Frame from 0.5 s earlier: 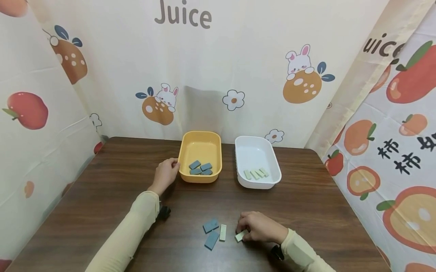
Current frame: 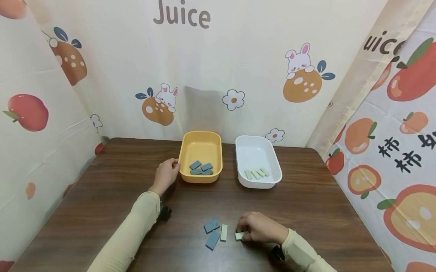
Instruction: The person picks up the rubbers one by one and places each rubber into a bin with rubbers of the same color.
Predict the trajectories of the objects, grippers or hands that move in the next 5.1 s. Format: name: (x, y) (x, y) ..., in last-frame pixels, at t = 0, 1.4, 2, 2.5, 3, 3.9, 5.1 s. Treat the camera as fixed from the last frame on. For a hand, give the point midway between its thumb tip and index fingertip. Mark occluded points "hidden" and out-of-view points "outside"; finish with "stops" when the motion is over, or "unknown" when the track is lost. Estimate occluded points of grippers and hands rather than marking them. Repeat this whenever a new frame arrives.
pale green rubber: (240, 236) (241, 214) (244, 201) (246, 192) (248, 184) (252, 172) (250, 167)
right hand: (241, 239) (242, 217) (245, 205) (247, 195) (250, 187) (252, 174) (250, 169)

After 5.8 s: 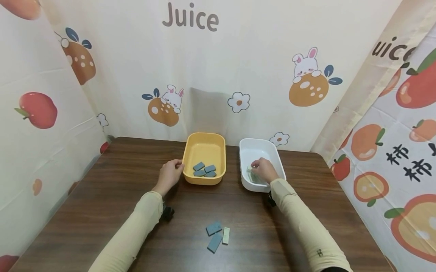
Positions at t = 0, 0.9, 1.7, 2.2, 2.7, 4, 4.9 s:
right hand: (252, 170) (252, 170) (256, 168) (267, 167) (280, 166) (285, 174) (285, 175)

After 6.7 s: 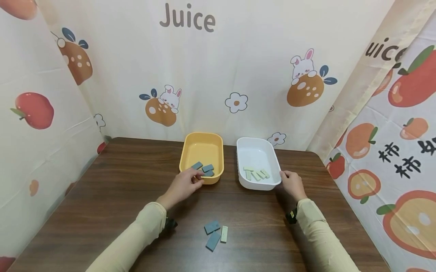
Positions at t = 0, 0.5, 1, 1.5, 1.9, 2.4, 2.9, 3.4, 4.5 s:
left hand: (204, 181) (212, 192) (216, 206) (219, 220) (220, 229) (219, 232) (218, 233) (217, 233) (218, 229)

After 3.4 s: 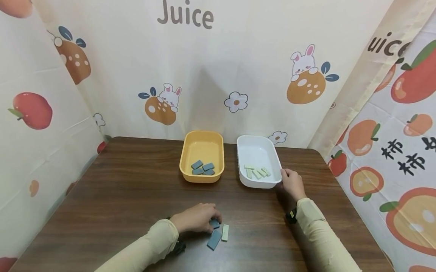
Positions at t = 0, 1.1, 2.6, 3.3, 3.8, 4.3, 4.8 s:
blue rubber: (214, 224) (214, 221) (214, 205) (209, 186) (202, 177) (198, 168) (196, 164)
left hand: (216, 230) (218, 227) (218, 207) (212, 188) (206, 178) (201, 169) (200, 164)

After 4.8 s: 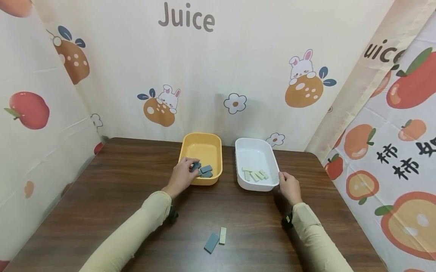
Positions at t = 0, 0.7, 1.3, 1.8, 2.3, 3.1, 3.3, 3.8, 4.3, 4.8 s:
left hand: (198, 166) (197, 162) (195, 161) (193, 163) (195, 159) (192, 159) (189, 160) (181, 161) (178, 164) (178, 165)

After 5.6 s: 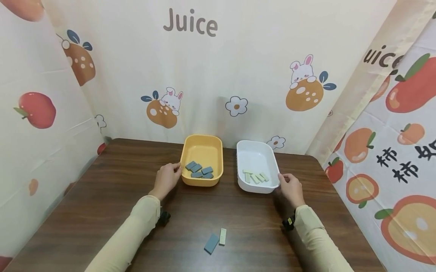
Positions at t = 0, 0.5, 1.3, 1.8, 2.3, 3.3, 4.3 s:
right hand: (281, 176) (282, 176) (271, 180) (261, 182) (249, 191) (230, 214) (220, 236)

